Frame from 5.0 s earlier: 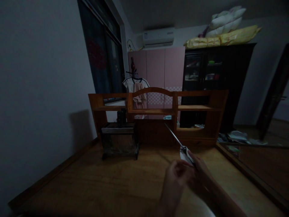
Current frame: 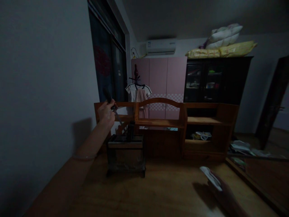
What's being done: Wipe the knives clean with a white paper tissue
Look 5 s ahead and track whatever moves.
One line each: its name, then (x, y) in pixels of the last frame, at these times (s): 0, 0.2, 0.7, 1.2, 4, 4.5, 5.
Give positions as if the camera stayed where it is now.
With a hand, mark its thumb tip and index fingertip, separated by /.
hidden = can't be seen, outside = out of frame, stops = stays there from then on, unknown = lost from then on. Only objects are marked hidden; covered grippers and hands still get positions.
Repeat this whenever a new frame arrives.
slim black-handled knife: (113, 107) (113, 107) (112, 107) (119, 115) hidden hidden hidden
white paper tissue: hidden (210, 178) (210, 178) (210, 178) hidden (206, 177) (208, 189)
black-handled steel cleaver: hidden hidden hidden hidden (140, 109) (195, 122) (204, 176)
left hand: (115, 100)/(114, 100) (116, 100)/(114, 99) (115, 100)/(112, 99) (123, 106)/(122, 104) (142, 86)/(139, 81) (179, 113)/(174, 107) (191, 197)/(197, 195)

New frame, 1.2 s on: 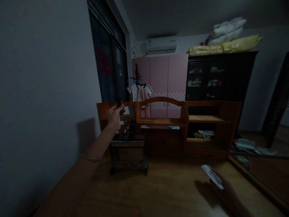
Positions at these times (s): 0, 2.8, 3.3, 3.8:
white paper tissue: (212, 176) hidden (208, 175) (210, 187)
black-handled steel cleaver: hidden (140, 108) (194, 120) (205, 174)
left hand: (124, 106)/(123, 103) (142, 86)/(139, 81) (178, 111)/(173, 106) (192, 194)/(198, 191)

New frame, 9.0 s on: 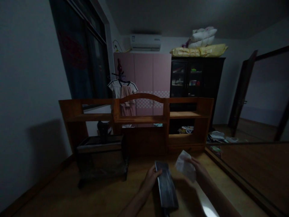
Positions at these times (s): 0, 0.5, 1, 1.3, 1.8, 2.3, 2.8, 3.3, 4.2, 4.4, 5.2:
white paper tissue: (186, 166) (160, 165) (158, 176) (158, 168) (155, 174) (161, 167) (160, 168) (159, 174) (166, 168) (174, 167) (175, 165)
black-handled steel cleaver: (167, 190) (163, 188) (160, 186) (161, 186) (160, 183) (163, 186) (162, 187) (159, 182) (161, 181) stops
left hand: (162, 170)/(163, 166) (158, 166)/(160, 160) (152, 161)/(158, 163) (153, 159)/(161, 161) (153, 160)/(162, 166) (155, 160)/(165, 162) (152, 158)/(164, 161) (150, 158)/(161, 161) (152, 158)/(160, 160) (154, 160)/(160, 162) (155, 162)/(161, 163)
right hand: (186, 158)/(184, 157) (165, 174)/(158, 165) (162, 185)/(155, 174) (161, 176)/(157, 165) (160, 181)/(153, 170) (160, 177)/(160, 161) (161, 176)/(159, 163) (161, 179)/(155, 169) (171, 162)/(170, 166) (178, 157)/(173, 161) (177, 165)/(173, 161)

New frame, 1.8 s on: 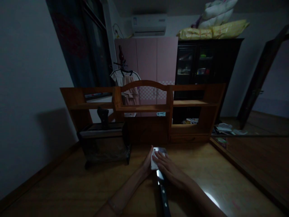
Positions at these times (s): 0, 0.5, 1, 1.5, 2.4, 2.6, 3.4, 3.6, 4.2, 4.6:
white paper tissue: (156, 160) (162, 154) (161, 155) (159, 161) (167, 155) (175, 155) (176, 153) (176, 150) (172, 150) (179, 141)
right hand: (160, 166)/(154, 156) (161, 163)/(161, 149) (162, 163)/(161, 150) (162, 165)/(156, 156) (172, 150)/(171, 153) (180, 146)/(175, 149) (178, 153)/(174, 149) (176, 152)/(174, 149) (173, 150)/(173, 148) (180, 149)/(177, 145)

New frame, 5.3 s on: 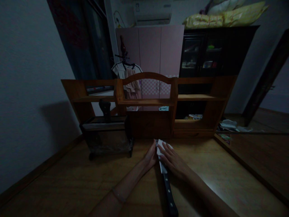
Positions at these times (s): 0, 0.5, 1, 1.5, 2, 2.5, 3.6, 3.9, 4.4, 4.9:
white paper tissue: (162, 148) (161, 151) (174, 149) (159, 157) (168, 151) (164, 158) (170, 151) (165, 150) (161, 157) (169, 151)
right hand: (163, 158)/(160, 146) (160, 161)/(157, 147) (165, 155)/(164, 146) (161, 165)/(156, 152) (168, 153)/(164, 147) (165, 159)/(159, 157) (171, 153)/(166, 151) (166, 158)/(161, 147) (166, 158)/(157, 155) (173, 154)/(168, 152)

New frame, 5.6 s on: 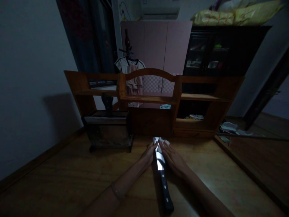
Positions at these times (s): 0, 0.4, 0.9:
white paper tissue: (163, 143) (169, 145) (173, 147)
right hand: (165, 152)/(161, 142) (168, 151)/(166, 144) (177, 140)/(169, 143)

